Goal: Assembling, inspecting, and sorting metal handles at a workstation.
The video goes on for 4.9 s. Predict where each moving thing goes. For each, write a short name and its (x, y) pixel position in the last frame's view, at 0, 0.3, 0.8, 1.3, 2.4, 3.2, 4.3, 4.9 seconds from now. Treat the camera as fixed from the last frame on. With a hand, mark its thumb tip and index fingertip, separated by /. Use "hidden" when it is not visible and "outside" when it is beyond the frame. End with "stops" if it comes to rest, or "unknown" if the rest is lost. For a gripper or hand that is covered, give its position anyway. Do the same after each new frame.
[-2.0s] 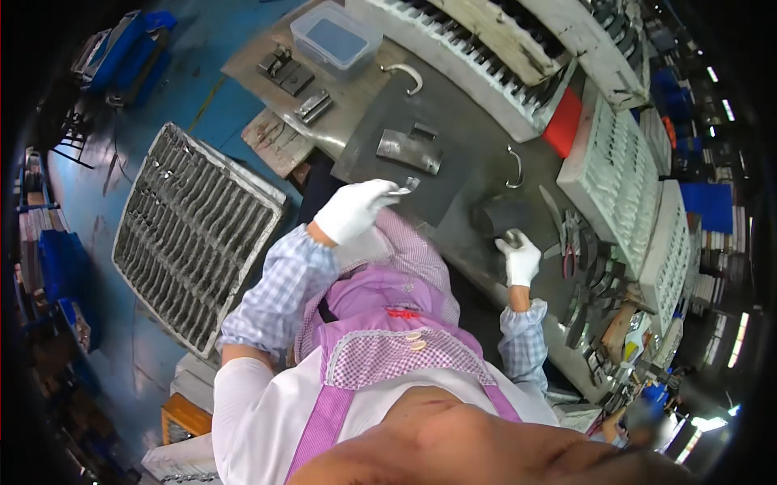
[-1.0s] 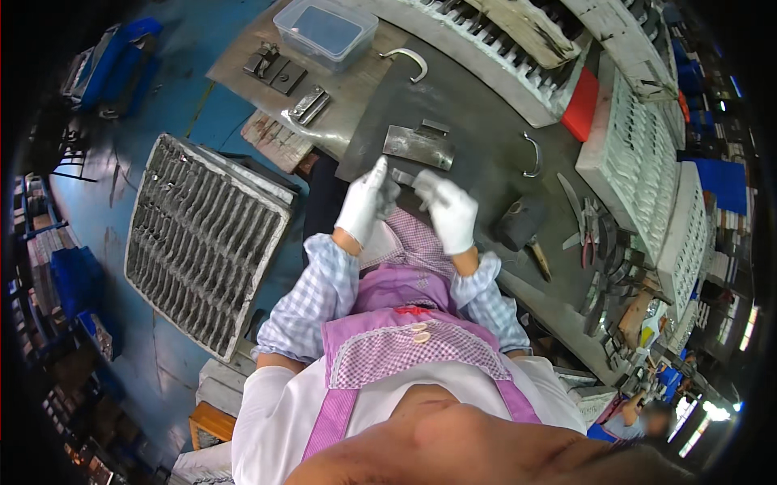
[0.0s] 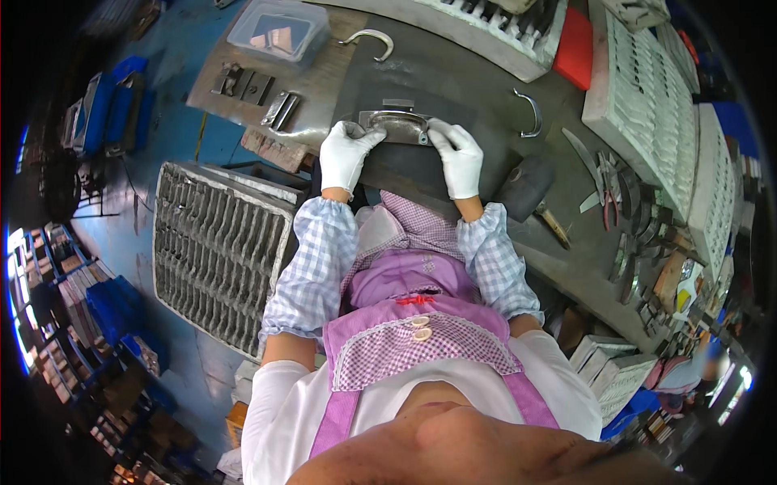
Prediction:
curved chrome handle: (397, 118) (385, 125) (205, 207) hidden hidden hidden hidden hidden
curved chrome handle: (535, 113) (535, 113) (531, 103) (409, 176) (400, 122) (300, 131) (358, 139) (401, 118)
left hand: (381, 133)/(362, 137) (385, 141)/(388, 144) (207, 203)/(201, 204) (369, 184)/(392, 187) (380, 136)/(363, 145) (290, 119)/(291, 113) (358, 134)/(361, 123) (384, 132)/(366, 133)
right hand: (427, 137)/(433, 121) (428, 150)/(425, 140) (522, 137)/(528, 127) (464, 188)/(454, 175) (432, 135)/(436, 124) (551, 215)/(565, 196) (497, 181)/(500, 155) (436, 136)/(438, 125)

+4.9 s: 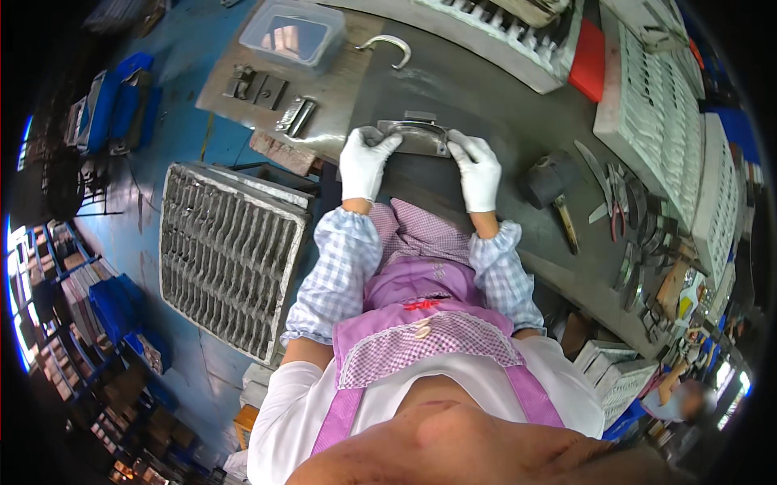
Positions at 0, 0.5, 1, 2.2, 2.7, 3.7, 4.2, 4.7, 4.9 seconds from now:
black rubber mallet: (551, 184) (551, 184) (551, 184) (551, 184) (551, 184) (551, 184) (575, 158) (554, 174) (564, 186)
curved chrome handle: (416, 126) (421, 128) (349, 210) hidden hidden hidden hidden hidden hidden
curved chrome handle: (393, 41) (393, 41) (393, 41) (379, 71) (416, 132) (411, 201) (442, 182) (436, 177) (416, 145)
left hand: (399, 140)/(381, 140) (402, 141)/(382, 145) (330, 194)/(330, 192) (376, 108)/(380, 101) (376, 147)/(371, 142) (377, 180)/(395, 187) (424, 192)/(429, 183) (428, 178)/(428, 170) (386, 151)/(395, 155)
right hand: (452, 146)/(454, 135) (449, 146)/(455, 133) (418, 183)/(412, 175) (435, 169)/(436, 151) (434, 147)/(437, 141) (510, 185)/(508, 176) (540, 203)/(532, 192) (526, 210)/(525, 190) (437, 166)/(434, 152)

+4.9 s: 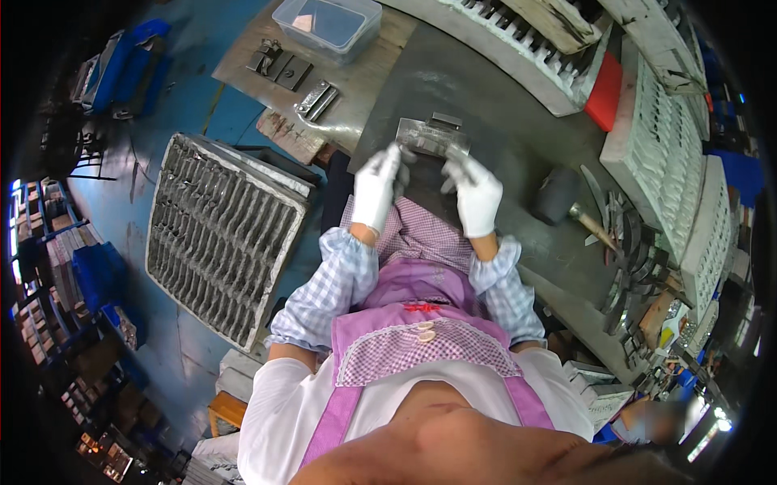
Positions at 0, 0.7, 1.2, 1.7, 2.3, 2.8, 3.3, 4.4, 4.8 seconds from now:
curved chrome handle: (425, 148) (431, 132) (341, 206) (215, 201) hidden hidden hidden hidden hidden
curved chrome handle: hidden hidden hidden hidden hidden hidden hidden (421, 76) (436, 139)
curved chrome handle: hidden hidden hidden hidden hidden hidden hidden (431, 80) (475, 82)
left hand: (398, 150)/(405, 155) (406, 142)/(386, 146) (317, 197)/(322, 198) (215, 201)/(205, 197) (176, 191)/(169, 203) (171, 203)/(166, 215) (176, 190)/(175, 188) (406, 74)/(425, 59) (405, 195)/(434, 181)
right hand: (446, 171)/(444, 157) (458, 153)/(464, 142) (432, 177)/(429, 166) (447, 167)/(445, 157) (455, 170)/(453, 161) (455, 170)/(454, 162) (482, 160)/(484, 147) (456, 93)/(435, 82) (461, 170)/(442, 159)

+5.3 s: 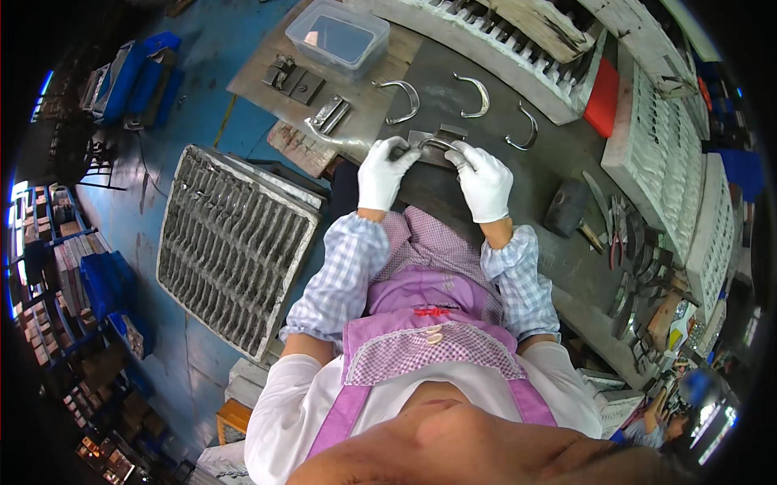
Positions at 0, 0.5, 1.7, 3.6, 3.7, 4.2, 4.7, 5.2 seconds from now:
black rubber mallet: (568, 211) (568, 211) (542, 260) (569, 218) stops
curved chrome handle: (433, 143) (437, 142) (448, 190) (234, 202) (234, 202) hidden hidden hidden
curved chrome handle: hidden hidden hidden hidden hidden hidden (363, 188) (442, 141)
left hand: (412, 154)/(400, 148) (414, 151)/(395, 155) (430, 195)/(435, 190) (233, 210)/(227, 210) (219, 214)/(214, 215) (172, 217)/(173, 221) (344, 190)/(351, 185) (418, 153)/(401, 152)
right hand: (454, 154)/(457, 145) (464, 162)/(469, 151) (532, 240)/(534, 231) (444, 172)/(444, 164) (445, 173)/(445, 164) (436, 178)/(433, 170) (375, 207)/(378, 194) (466, 158)/(470, 143)

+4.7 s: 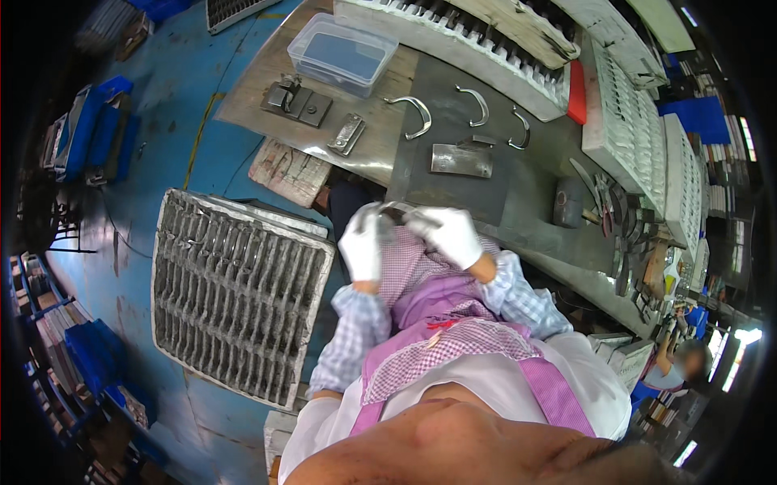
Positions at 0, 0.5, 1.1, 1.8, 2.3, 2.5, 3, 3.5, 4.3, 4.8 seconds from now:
curved chrome handle: (526, 130) (526, 130) (526, 130) (526, 130) (528, 128) (510, 188) (452, 167) (458, 153) (278, 262) hidden
curved chrome handle: (395, 207) (461, 153) (446, 156) (260, 266) hidden hidden hidden hidden hidden hidden
left hand: (374, 212)/(377, 207) (439, 167)/(422, 168) (438, 175)/(421, 177) (259, 266)/(249, 264) (297, 229)/(291, 227) (453, 206)/(457, 210) (421, 173)/(428, 182) (439, 164)/(418, 172) (288, 255)/(291, 253) (304, 242)/(297, 235)
right hand: (415, 224)/(412, 212) (486, 166)/(487, 153) (468, 179)/(471, 165) (501, 157)/(500, 145) (520, 149)/(517, 145) (541, 189)/(533, 177) (473, 185)/(471, 172) (483, 169)/(485, 160) (534, 183)/(533, 174) (468, 126)/(472, 120)

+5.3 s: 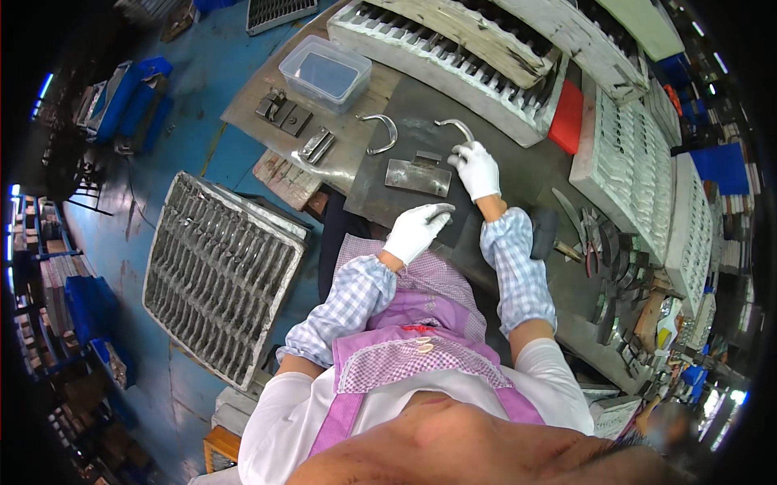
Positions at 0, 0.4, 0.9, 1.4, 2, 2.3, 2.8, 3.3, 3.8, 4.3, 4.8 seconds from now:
black rubber mallet: (548, 238) (548, 238) (548, 238) (548, 238) (548, 238) (523, 225) (540, 233) stops
curved chrome handle: (463, 129) (452, 197) (413, 169) (416, 173) (406, 240) (423, 215) (437, 227) (417, 170) (412, 173) (419, 172) (393, 234)
left hand: (442, 218)/(448, 209) (421, 196)/(443, 218) (379, 184)/(375, 185) (398, 182)/(378, 186) (381, 218)/(396, 225) (409, 226)/(412, 217) (416, 224)/(425, 214) (401, 184)/(385, 182) (391, 179)/(381, 182) (399, 179)/(382, 184) (361, 216)/(365, 218)
right hand: (454, 156)/(458, 151) (474, 224)/(467, 215) (431, 189)/(429, 182) (441, 187)/(445, 178) (545, 230)/(545, 207) (524, 238)/(531, 234) (545, 260)/(547, 253) (438, 185)/(437, 178) (437, 185)/(436, 178) (441, 188)/(445, 177) (421, 213)/(416, 210)

